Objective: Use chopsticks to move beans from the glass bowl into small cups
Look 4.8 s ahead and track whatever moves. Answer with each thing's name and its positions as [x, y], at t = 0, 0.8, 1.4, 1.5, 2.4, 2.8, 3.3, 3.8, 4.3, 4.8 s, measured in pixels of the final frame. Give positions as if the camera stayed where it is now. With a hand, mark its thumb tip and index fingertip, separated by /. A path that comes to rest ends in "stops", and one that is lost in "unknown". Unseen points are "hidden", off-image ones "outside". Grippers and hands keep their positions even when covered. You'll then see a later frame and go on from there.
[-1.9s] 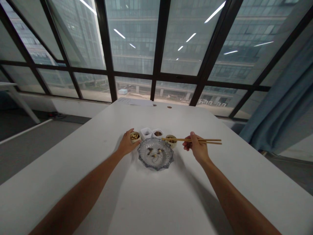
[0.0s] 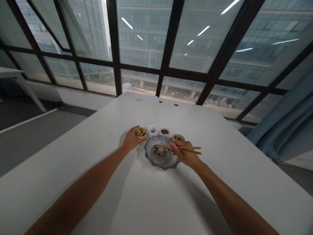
pair of wooden chopsticks: [178, 149] [175, 152] [178, 150] [177, 150] [176, 151] [170, 148] [178, 148] stops
right hand: [169, 143]/[171, 153] [164, 147]/[170, 155] [168, 145]/[171, 154] [168, 145]/[171, 155] [166, 144]/[170, 155] [160, 143]/[169, 153] [168, 143]/[173, 153] [169, 143]/[173, 152] stops

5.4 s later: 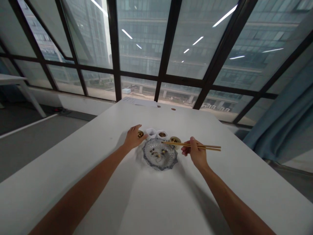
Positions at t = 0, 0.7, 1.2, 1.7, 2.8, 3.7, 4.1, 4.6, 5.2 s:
pair of wooden chopsticks: [193, 146] [195, 159] [180, 143] [184, 156] [193, 158] [209, 150] [206, 149] [189, 155] [187, 157]
left hand: [147, 135]/[142, 126] [154, 136]/[154, 123] [155, 136]/[154, 124] [154, 135]/[151, 127] [141, 141]/[136, 129] [177, 147]/[177, 132] [177, 146]/[177, 131] [147, 133]/[147, 128] [141, 133]/[141, 129]
right hand: [191, 136]/[186, 144] [186, 150]/[181, 151] [173, 136]/[171, 143] [175, 148]/[177, 160] [185, 148]/[182, 155] [205, 142]/[199, 148] [199, 141]/[195, 148] [180, 150]/[182, 159] [178, 150]/[182, 161]

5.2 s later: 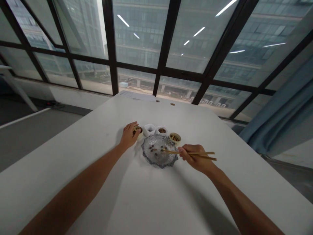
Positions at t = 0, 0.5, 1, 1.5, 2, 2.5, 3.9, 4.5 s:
pair of wooden chopsticks: [188, 154] [187, 151] [195, 150] [189, 155] [176, 153] [175, 152] [197, 143] [197, 141]
right hand: [178, 147]/[182, 159] [177, 145]/[180, 156] [185, 142]/[184, 152] [178, 150]/[178, 155] [166, 148]/[170, 157] [167, 145]/[170, 156] [193, 134]/[187, 142] [198, 131]/[192, 138]

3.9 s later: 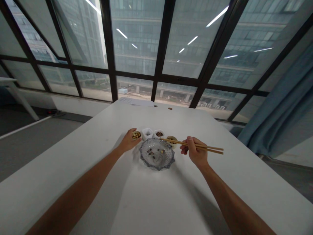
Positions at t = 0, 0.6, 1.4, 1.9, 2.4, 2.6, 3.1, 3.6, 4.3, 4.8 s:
pair of wooden chopsticks: [192, 145] [193, 143] [173, 141] [179, 157] [180, 157] [182, 156] [177, 154] [176, 153] [175, 155] [185, 146]
left hand: [140, 139]/[136, 130] [150, 137]/[150, 124] [151, 137]/[149, 124] [150, 135]/[146, 127] [139, 135]/[137, 129] [138, 136]/[136, 130] [139, 137]/[137, 131] stops
right hand: [187, 136]/[183, 144] [193, 133]/[188, 141] [167, 135]/[166, 141] [170, 151]/[172, 162] [170, 151]/[173, 161] [175, 149]/[175, 159] [168, 148]/[170, 158] [169, 147]/[170, 157] [168, 149]/[172, 160] [183, 138]/[178, 146]

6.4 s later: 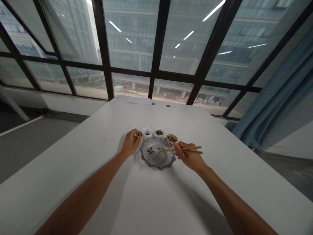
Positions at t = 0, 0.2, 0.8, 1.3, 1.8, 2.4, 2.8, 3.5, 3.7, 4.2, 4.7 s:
pair of wooden chopsticks: [182, 149] [182, 151] [195, 146] [162, 135] [174, 148] [165, 150] [171, 149] [171, 151] [174, 150] [190, 147] [193, 141]
left hand: [140, 137]/[138, 131] [140, 138]/[137, 130] [141, 140]/[134, 130] [141, 140]/[135, 131] [141, 141]/[135, 131] [141, 140]/[134, 131] [141, 140]/[134, 131] [141, 139]/[134, 130] [141, 139]/[134, 131] [147, 135]/[143, 125] [148, 136]/[148, 123]
right hand: [173, 143]/[176, 154] [173, 145]/[177, 156] [193, 137]/[187, 145] [155, 129]/[153, 136] [167, 142]/[169, 152] [157, 146]/[163, 155] [162, 144]/[167, 154] [161, 147]/[167, 157] [165, 145]/[168, 155] [183, 139]/[180, 146] [193, 132]/[185, 140]

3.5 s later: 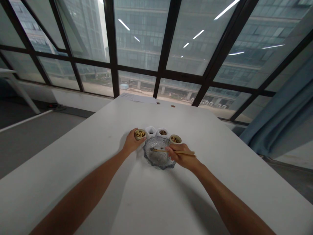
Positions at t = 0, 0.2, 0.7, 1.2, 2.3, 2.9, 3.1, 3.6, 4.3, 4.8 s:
pair of wooden chopsticks: [174, 151] [177, 150] [195, 149] [198, 143] [175, 150] [177, 152] [179, 154] [175, 156] [173, 161] [177, 159]
left hand: [145, 138]/[138, 129] [144, 138]/[138, 129] [150, 134]/[147, 123] [152, 135]/[152, 121] [153, 134]/[149, 125] [143, 133]/[141, 129] [141, 133]/[141, 129] stops
right hand: [165, 147]/[170, 157] [169, 145]/[172, 155] [188, 140]/[184, 147] [198, 134]/[190, 141] [167, 146]/[168, 155] [168, 147]/[170, 157] [170, 147]/[172, 158] [167, 151]/[169, 159] [165, 155]/[167, 162] [168, 153]/[168, 158]

